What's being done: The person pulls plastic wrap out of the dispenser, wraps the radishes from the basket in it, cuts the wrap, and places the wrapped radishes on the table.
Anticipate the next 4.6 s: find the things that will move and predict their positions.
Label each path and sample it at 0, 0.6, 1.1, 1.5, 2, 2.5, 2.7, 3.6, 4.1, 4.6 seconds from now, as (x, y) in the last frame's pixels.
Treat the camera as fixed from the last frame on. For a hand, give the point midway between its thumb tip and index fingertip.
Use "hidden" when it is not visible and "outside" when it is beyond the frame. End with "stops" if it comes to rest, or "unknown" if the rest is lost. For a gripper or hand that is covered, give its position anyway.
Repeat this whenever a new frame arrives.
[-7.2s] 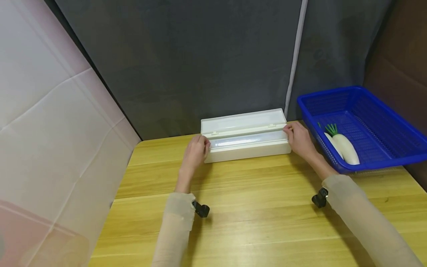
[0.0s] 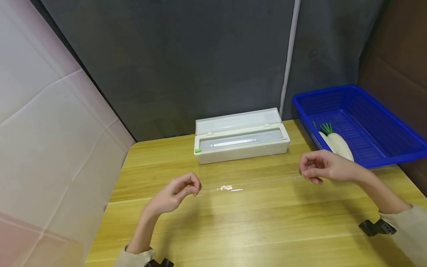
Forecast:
clear plastic wrap: (247, 168) (247, 175) (248, 177) stops
left hand: (189, 190) (196, 203) (200, 206) (203, 206) (203, 205) (205, 208) (206, 205) (204, 199) stops
right hand: (294, 175) (288, 191) (283, 197) (281, 198) (278, 193) (278, 196) (279, 197) (278, 178) (287, 147) (302, 130)

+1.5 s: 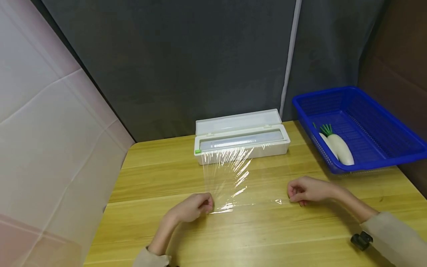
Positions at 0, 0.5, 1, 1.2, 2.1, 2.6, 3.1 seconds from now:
left hand: (203, 207) (203, 206) (205, 209) (206, 206) (204, 200) stops
right hand: (281, 199) (278, 194) (278, 197) (279, 198) (278, 179) (287, 147) (302, 131)

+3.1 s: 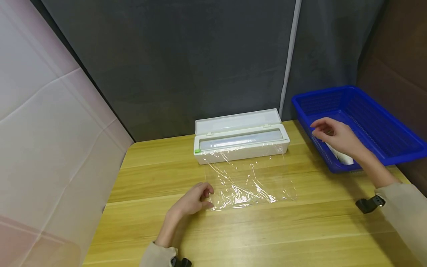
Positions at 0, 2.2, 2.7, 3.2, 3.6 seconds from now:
white radish with green leaves: (340, 151) hidden hidden (344, 132) (342, 121)

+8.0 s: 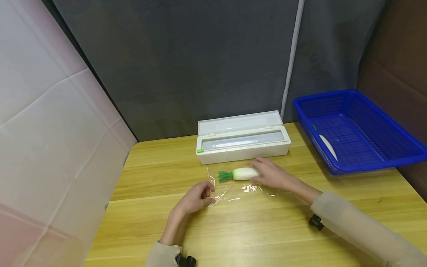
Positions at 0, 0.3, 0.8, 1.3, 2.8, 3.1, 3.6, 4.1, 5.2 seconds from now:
clear plastic wrap: (248, 183) (248, 183) (248, 183) (249, 183) (249, 176) (249, 173) (249, 169) stops
left hand: (206, 196) (205, 196) (206, 197) (207, 202) (203, 193) (203, 187) (201, 178) (201, 171) (201, 167)
right hand: (239, 172) (246, 169) (262, 170) (277, 189) (281, 176) (281, 169) (279, 163) (276, 157) (272, 160)

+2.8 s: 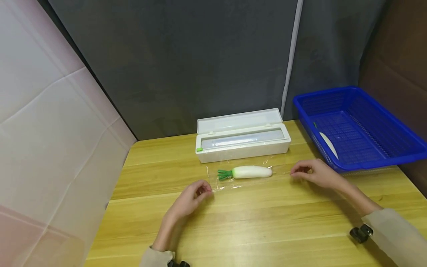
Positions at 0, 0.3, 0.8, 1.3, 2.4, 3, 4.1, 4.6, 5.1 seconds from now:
clear plastic wrap: (248, 175) (248, 171) stops
left hand: (203, 192) (202, 186) (201, 177) (201, 170) (201, 166) (202, 167) (206, 170) stops
right hand: (281, 175) (281, 168) (279, 161) (276, 156) (272, 159) (272, 163) (268, 166) (270, 163) (271, 169)

